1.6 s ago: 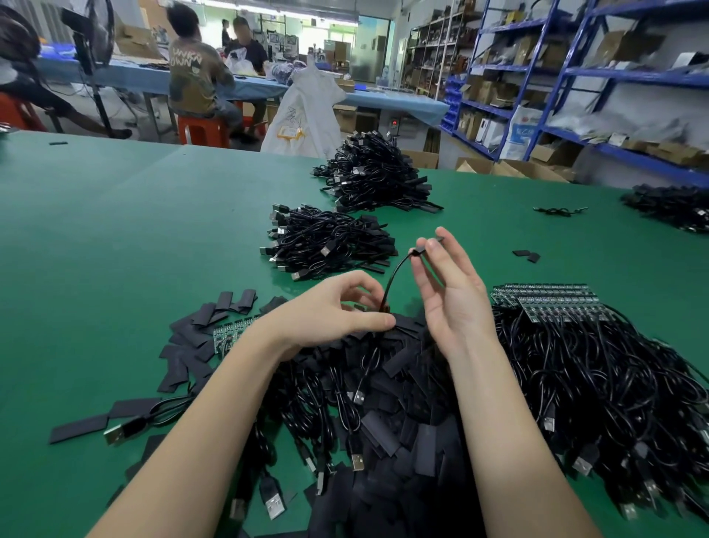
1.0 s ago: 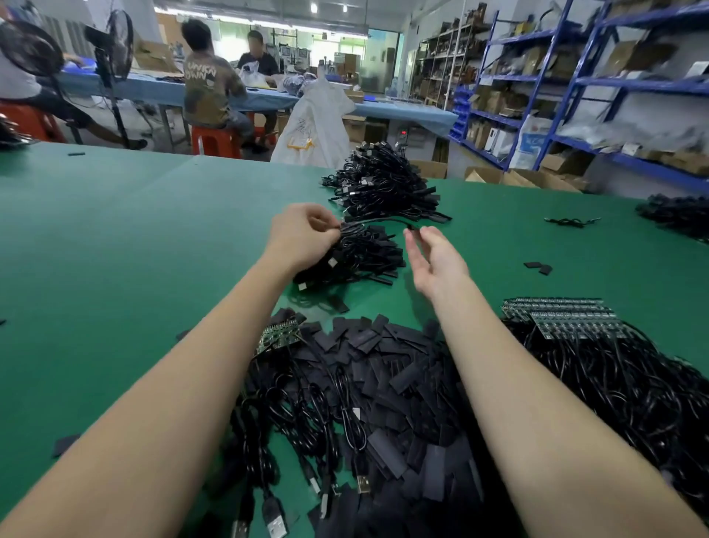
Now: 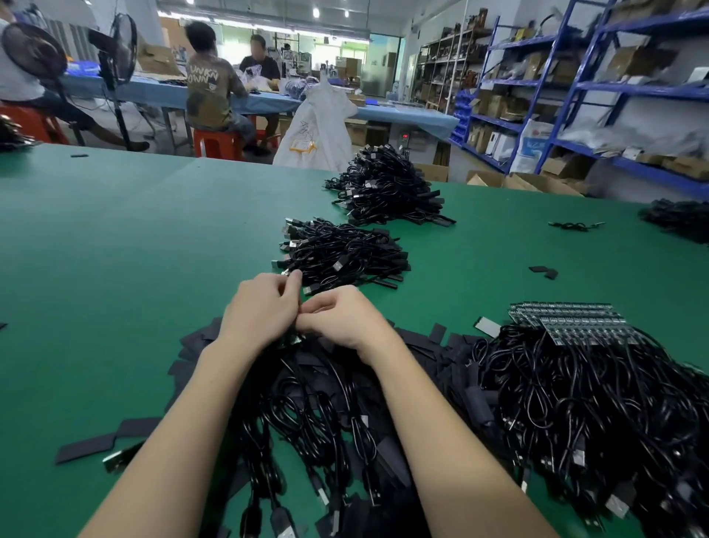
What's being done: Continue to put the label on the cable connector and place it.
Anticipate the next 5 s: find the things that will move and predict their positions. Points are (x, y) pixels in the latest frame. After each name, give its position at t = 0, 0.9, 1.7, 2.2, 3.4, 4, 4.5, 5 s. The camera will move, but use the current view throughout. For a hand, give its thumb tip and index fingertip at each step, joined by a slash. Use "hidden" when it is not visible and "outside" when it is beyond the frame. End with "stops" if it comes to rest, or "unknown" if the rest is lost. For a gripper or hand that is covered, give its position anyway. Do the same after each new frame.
circuit board strip with attached black cables: (294, 410) (287, 410) (307, 423) stops
black USB cable with small circuit board: hidden (356, 390) (359, 379) (347, 371) (378, 381) stops
flat black sleeve label: hidden hidden hidden (349, 319) (426, 269) (413, 270) (428, 266) (432, 265)
left hand: (297, 269)/(293, 308) (314, 249)/(307, 306) (338, 286)/(334, 281) (340, 291)/(339, 288) (392, 301)/(400, 299) (394, 296)/(405, 298) stops
right hand: (294, 328)/(295, 322) (319, 310)/(321, 304) (362, 332)/(351, 322) (340, 317)/(333, 321) (428, 267)/(426, 263) (418, 268)/(418, 254) (424, 269)/(440, 258) (422, 269)/(425, 260)

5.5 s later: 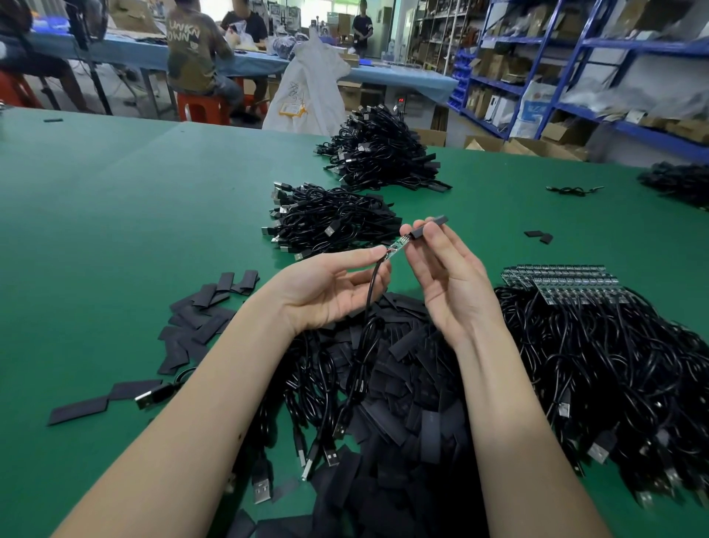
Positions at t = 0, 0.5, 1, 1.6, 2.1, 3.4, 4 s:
black USB cable with small circuit board: (368, 342) (362, 339) (370, 333) (364, 330) (363, 327) (376, 308) (352, 213)
flat black sleeve label: (428, 226) (422, 231) (417, 235) (420, 236) (414, 237) (416, 234) hidden
left hand: (385, 256)/(392, 261) (385, 255)/(395, 260) (393, 257)/(395, 249) (396, 253)/(393, 248) (395, 248)/(393, 247) (389, 259)/(388, 271) (383, 158)/(382, 163)
right hand: (425, 231)/(422, 220) (421, 235)/(418, 223) (415, 235)/(419, 221) (418, 235)/(425, 226) (412, 238)/(418, 228) (413, 236)/(423, 222) (434, 234)/(418, 236)

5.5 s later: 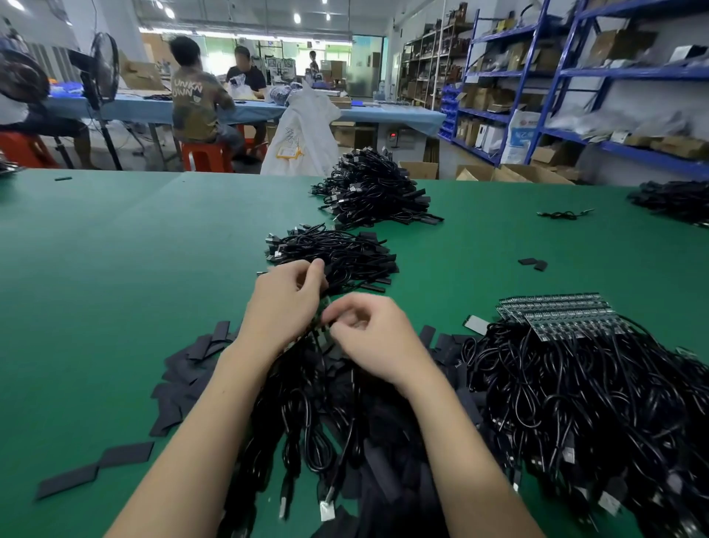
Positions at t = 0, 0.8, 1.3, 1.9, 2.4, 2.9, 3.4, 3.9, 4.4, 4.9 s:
circuit board strip with attached black cables: (294, 405) (310, 412) (310, 414) (307, 417) (307, 421) (309, 425) (305, 429) (293, 427) stops
black USB cable with small circuit board: hidden (368, 406) (369, 406) (364, 412) (366, 415) (368, 420) (369, 421) (369, 425) (363, 425) (360, 424)
left hand: (318, 258)/(323, 289) (348, 262)/(325, 312) (351, 259)/(324, 311) (343, 260)/(319, 312) (344, 263)/(319, 313) (345, 265)/(322, 313) (348, 264)/(324, 314) (331, 263)/(324, 321) (351, 322)/(355, 307) (350, 324)/(350, 308)
right hand: (339, 329)/(325, 324) (339, 314)/(344, 311) (341, 317)/(343, 315) (335, 315)/(339, 315) (337, 318)/(342, 318) (341, 321)/(342, 318) (338, 323)/(343, 320) (348, 312)/(347, 309) (380, 304)/(371, 302) (368, 335)/(369, 338)

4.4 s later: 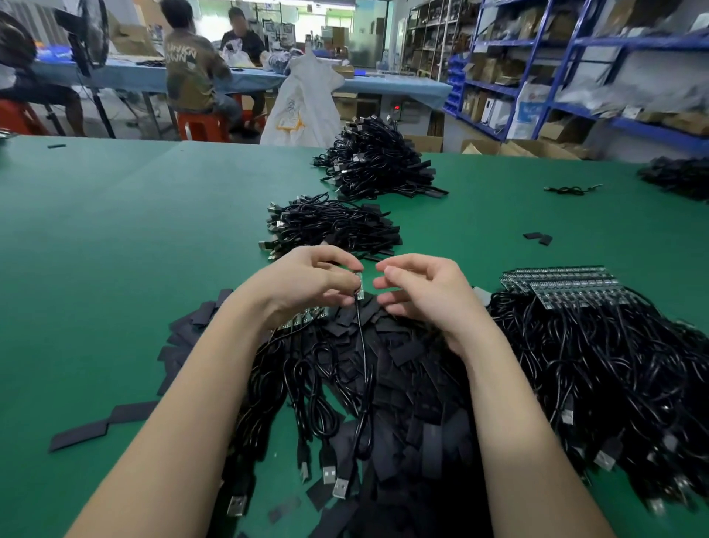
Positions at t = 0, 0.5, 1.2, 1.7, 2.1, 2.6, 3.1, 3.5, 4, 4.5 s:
black USB cable with small circuit board: (367, 388) (364, 387) (373, 389) (369, 381) (367, 380) (369, 376) (369, 358) (370, 353) (374, 349) (380, 347)
flat black sleeve label: hidden (368, 296) (393, 277) (413, 260) (416, 259) (405, 262) (419, 252) (413, 253) (413, 250) (407, 246)
left hand: (356, 289)/(360, 275) (355, 291)/(355, 275) (379, 289)/(371, 272) (386, 299)/(392, 283) (383, 295)/(395, 279) (386, 287)/(384, 272) (396, 283)/(391, 278) (396, 278)/(392, 275) (398, 272)/(391, 270) (398, 267)/(394, 269)
right hand: (385, 272)/(376, 270) (373, 303)/(374, 305) (385, 282)/(394, 272) (405, 264)/(410, 255) (413, 261)/(411, 252) (403, 265)/(399, 255) (412, 253)/(413, 248) (407, 253)/(407, 250) (409, 250)/(408, 245) (404, 244)/(414, 227)

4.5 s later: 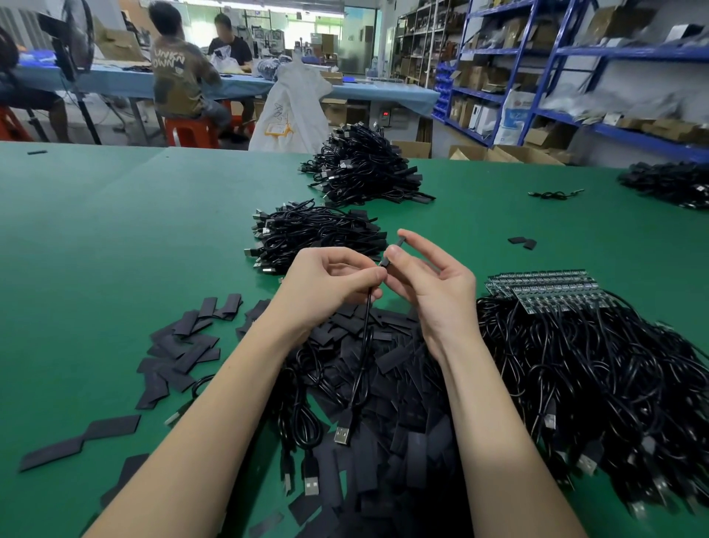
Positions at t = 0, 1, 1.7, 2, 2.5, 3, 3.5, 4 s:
circuit board strip with attached black cables: (290, 399) (290, 399) (290, 399) (290, 399) (276, 393) (281, 388) (282, 387) (273, 385)
black USB cable with small circuit board: (364, 355) (358, 300) (327, 234) hidden hidden hidden hidden hidden
flat black sleeve label: (391, 253) (428, 223) hidden hidden hidden hidden hidden hidden
left hand: (382, 274)/(378, 276) (386, 261)/(391, 275) (341, 209)/(338, 206) (324, 222)/(324, 226) (300, 266)/(294, 297) (316, 247)/(288, 291) (309, 226)/(318, 288) (295, 230)/(305, 289)
right hand: (388, 251)/(397, 233) (433, 230)/(432, 229) (393, 258)/(379, 261) (358, 288)/(348, 291) (327, 313)/(294, 307) (309, 292)/(318, 296) (312, 294)/(315, 292) (321, 277)/(323, 275)

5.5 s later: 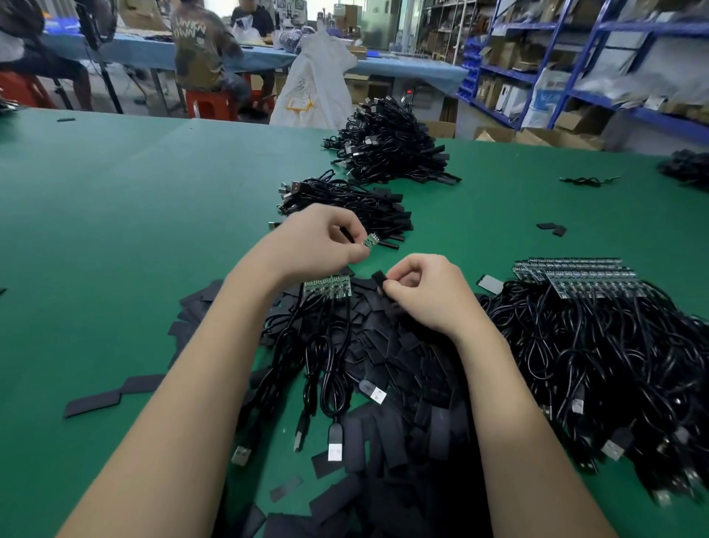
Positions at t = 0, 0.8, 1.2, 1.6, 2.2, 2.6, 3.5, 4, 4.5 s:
black USB cable with small circuit board: (290, 313) (310, 306) (311, 305) (313, 305) (311, 306) (313, 307) (310, 309) (313, 308) (315, 306)
flat black sleeve label: (379, 280) (424, 234) (419, 235) (420, 234) (413, 243) (406, 244) (402, 244) (398, 243) (394, 238)
left hand: (368, 248)/(366, 252) (398, 261)/(396, 258) (396, 262)/(394, 259) (395, 261)/(395, 258) (390, 264)/(389, 262) (396, 260)/(380, 254) (376, 267)/(373, 259) (378, 264)/(376, 255) (378, 258)/(372, 250)
right hand: (385, 283)/(386, 283) (420, 238)/(416, 229) (415, 239)/(412, 228) (417, 239)/(415, 226) (414, 248)/(406, 230) (405, 247)/(399, 232) (394, 247)/(393, 240) (390, 245)/(389, 239) (387, 238)/(394, 215)

